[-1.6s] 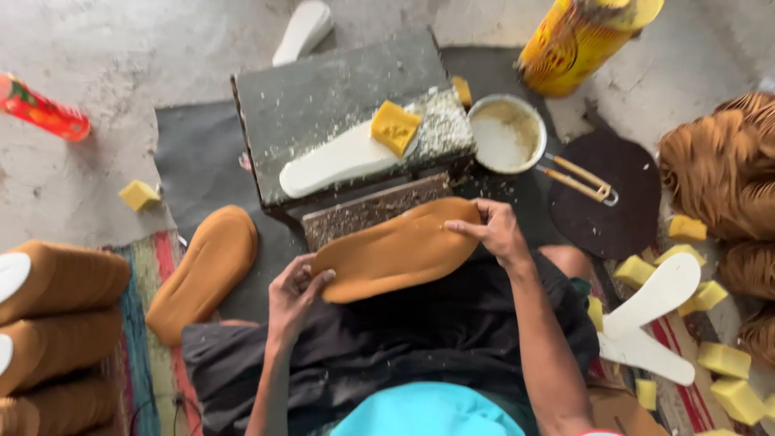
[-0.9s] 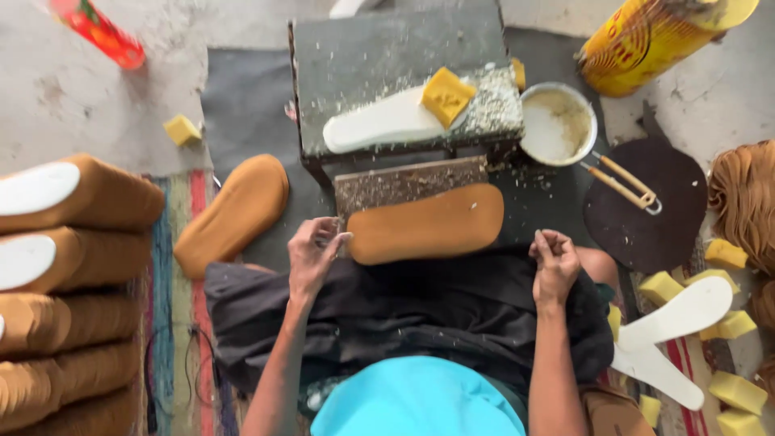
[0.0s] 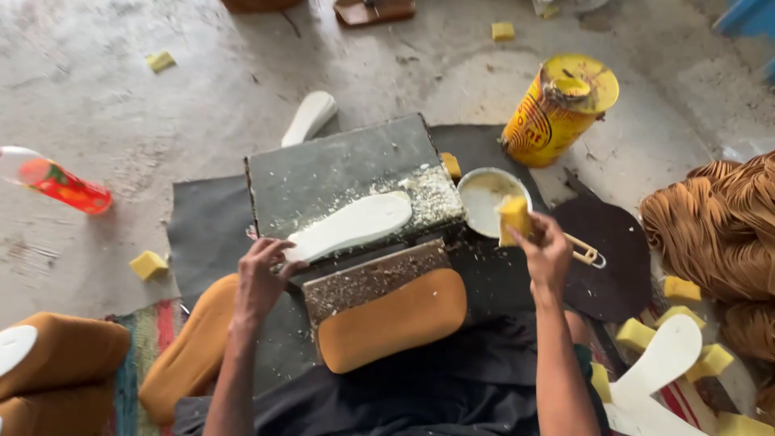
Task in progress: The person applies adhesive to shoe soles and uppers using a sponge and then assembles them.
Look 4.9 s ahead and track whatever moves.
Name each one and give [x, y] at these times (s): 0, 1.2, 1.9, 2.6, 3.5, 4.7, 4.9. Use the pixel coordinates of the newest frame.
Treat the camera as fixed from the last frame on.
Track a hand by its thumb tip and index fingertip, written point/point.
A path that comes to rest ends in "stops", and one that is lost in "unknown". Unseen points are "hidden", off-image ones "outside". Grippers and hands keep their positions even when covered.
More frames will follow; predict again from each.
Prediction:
glue-stained yellow sponge: [513, 219] [359, 202] [399, 184] [354, 249] [441, 192] stops
white foam insole: [348, 226] [348, 226] [348, 226] [348, 226] [347, 224] [341, 300] [351, 323]
left hand: [304, 262]/[296, 243] [301, 257]/[306, 245] [306, 262]/[301, 258] [294, 217]/[315, 200] [299, 262]/[292, 243] [253, 335]/[246, 325] [260, 348]/[255, 339]
right hand: [515, 228]/[527, 214] [370, 212]/[357, 198] [394, 192]/[385, 193] [350, 270]/[348, 243] [435, 207]/[442, 188] [411, 254]/[415, 230] [424, 285]/[427, 265]

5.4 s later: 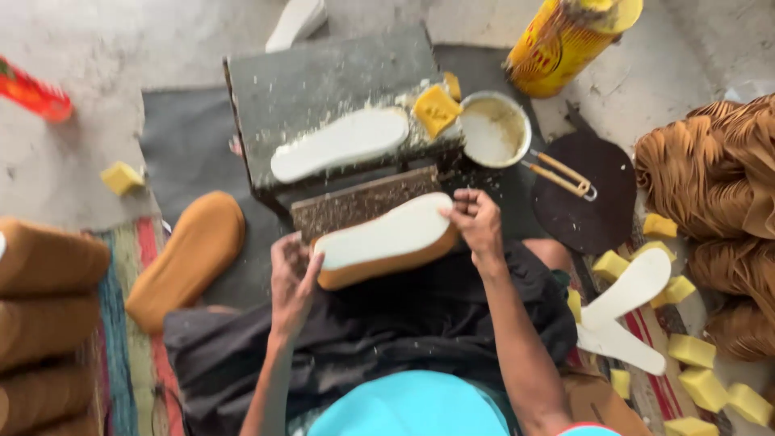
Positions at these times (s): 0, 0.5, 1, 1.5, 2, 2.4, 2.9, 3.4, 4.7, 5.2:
tan sole-shaped sheet: [186, 259] [186, 259] [186, 259] [186, 259] [186, 259] [188, 255] [369, 282] [392, 231] [378, 242] [379, 234]
left hand: [321, 257]/[301, 238] [326, 254]/[308, 244] [324, 256]/[307, 248] [338, 273]/[345, 229] [191, 227]/[177, 219] [194, 229]/[189, 231] [320, 291]/[329, 261] [325, 257]/[318, 238] [313, 263]/[308, 248] [245, 265]/[227, 254]
right hand: [444, 211]/[457, 197] [443, 216]/[441, 218] [426, 259]/[388, 225] [425, 261]/[392, 230] [524, 230]/[514, 229] [517, 236]/[510, 233] [359, 285]/[357, 237] [449, 204]/[451, 201] [435, 213]/[445, 209] [506, 225]/[502, 225]

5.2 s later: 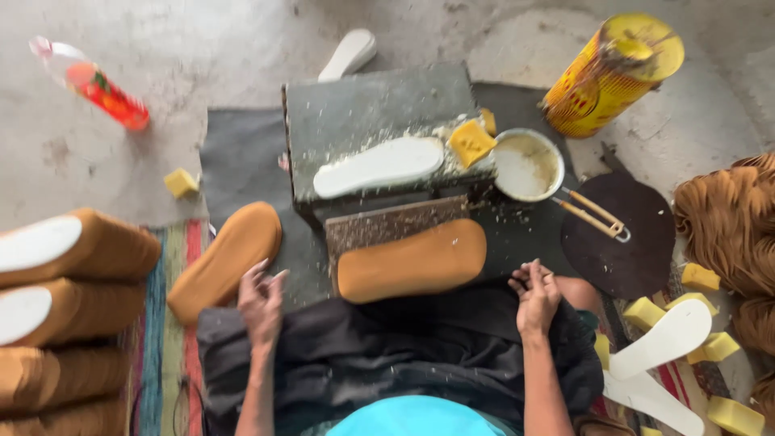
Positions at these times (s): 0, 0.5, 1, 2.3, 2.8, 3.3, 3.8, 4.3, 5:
left hand: [282, 277]/[267, 264] [271, 280]/[266, 275] [262, 274]/[269, 271] [243, 275]/[230, 272] [249, 274]/[229, 272] [249, 279]/[232, 276] [266, 278]/[262, 271] [280, 286]/[273, 283] [357, 295]/[345, 264]
right hand: [537, 267]/[534, 266] [561, 255]/[538, 242] [545, 271]/[511, 289] unknown

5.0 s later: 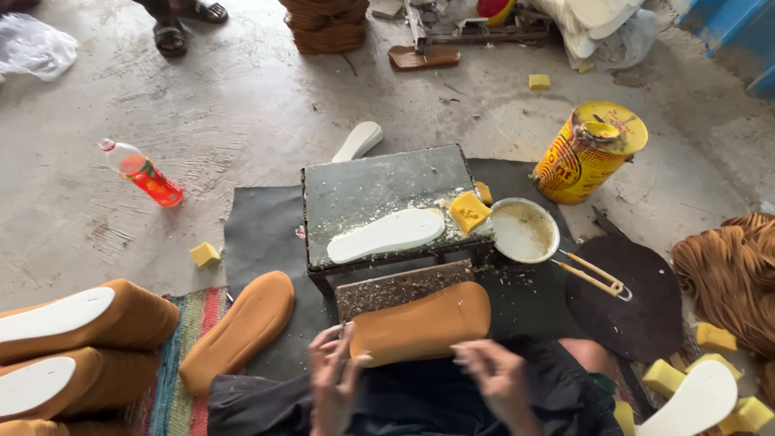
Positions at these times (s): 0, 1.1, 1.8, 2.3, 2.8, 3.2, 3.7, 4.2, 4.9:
left hand: [363, 357]/[351, 325] [388, 357]/[387, 340] [399, 353]/[425, 338] [365, 323]/[375, 308] [337, 321]/[340, 301] [313, 310]/[316, 288] [322, 336]/[321, 302] [278, 314]/[275, 293] [280, 339]/[265, 332]
right hand: [467, 354]/[458, 346] [422, 369]/[415, 365] [438, 335]/[431, 335] [389, 388]/[381, 364] [349, 409]/[346, 329] [368, 389]/[333, 351] [324, 320]/[323, 262] [330, 353]/[301, 314] [406, 417]/[395, 402]

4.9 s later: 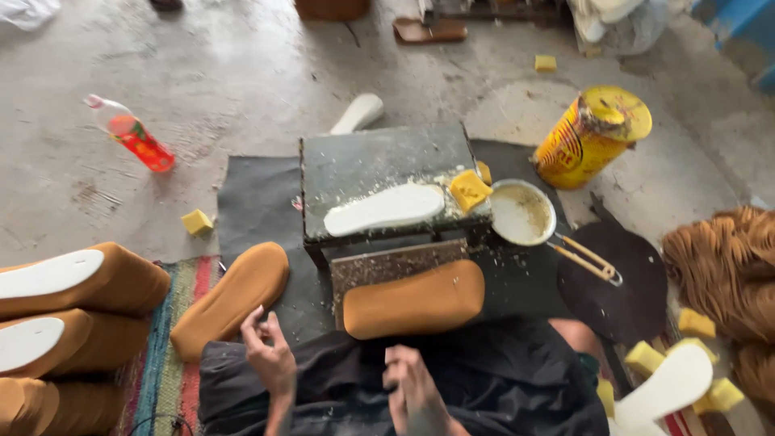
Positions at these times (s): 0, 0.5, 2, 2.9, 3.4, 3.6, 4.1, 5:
glue-stained yellow sponge: [469, 190] [461, 185] [440, 186] [330, 263] [392, 242] [371, 222] [462, 207] [455, 206]
white foam insole: [384, 208] [384, 208] [384, 208] [384, 208] [384, 208] [384, 208] [373, 212] [415, 317]
left hand: [274, 313]/[259, 305] [331, 238]/[332, 231] [322, 251]/[337, 237] [402, 213]/[431, 182] [360, 221]/[370, 204] [327, 253]/[332, 241] [318, 220]/[319, 211] [354, 331]/[334, 300]
right hand: [399, 390]/[390, 376] [451, 199]/[467, 188] [444, 199]/[426, 191] [327, 274]/[330, 255] [387, 271]/[391, 243] [380, 244]/[386, 219] [453, 230]/[468, 204] [471, 308]/[484, 294]

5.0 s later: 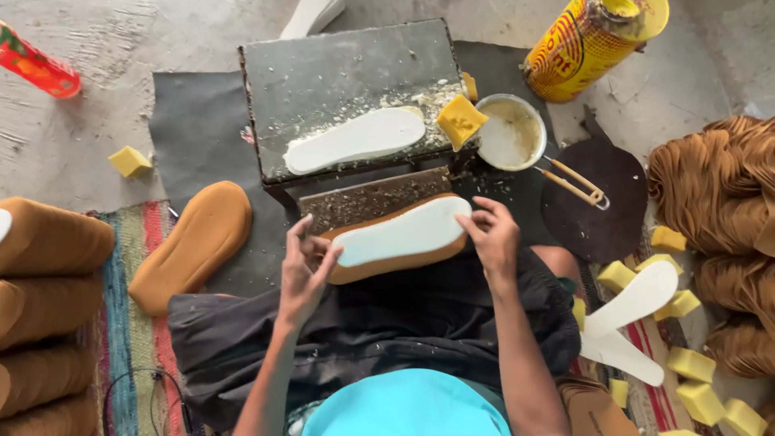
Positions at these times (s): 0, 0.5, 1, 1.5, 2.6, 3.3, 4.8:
glue-stained yellow sponge: [461, 121] [461, 121] [461, 121] [461, 121] [461, 121] [461, 121] [388, 88]
tan sole-shaped sheet: [191, 246] [191, 246] [191, 246] [191, 246] [388, 257] [389, 221] [385, 220]
left hand: [335, 248]/[309, 216] [330, 240]/[311, 218] [334, 241]/[315, 222] [325, 244]/[331, 221] [337, 286]/[348, 263] [326, 235]/[319, 221] [302, 167]/[297, 141]
right hand: [459, 216]/[473, 200] [445, 205]/[457, 201] [447, 253]/[410, 215] [444, 260]/[425, 225] [400, 256]/[409, 226] [444, 200]/[453, 194] [399, 118]/[381, 95]

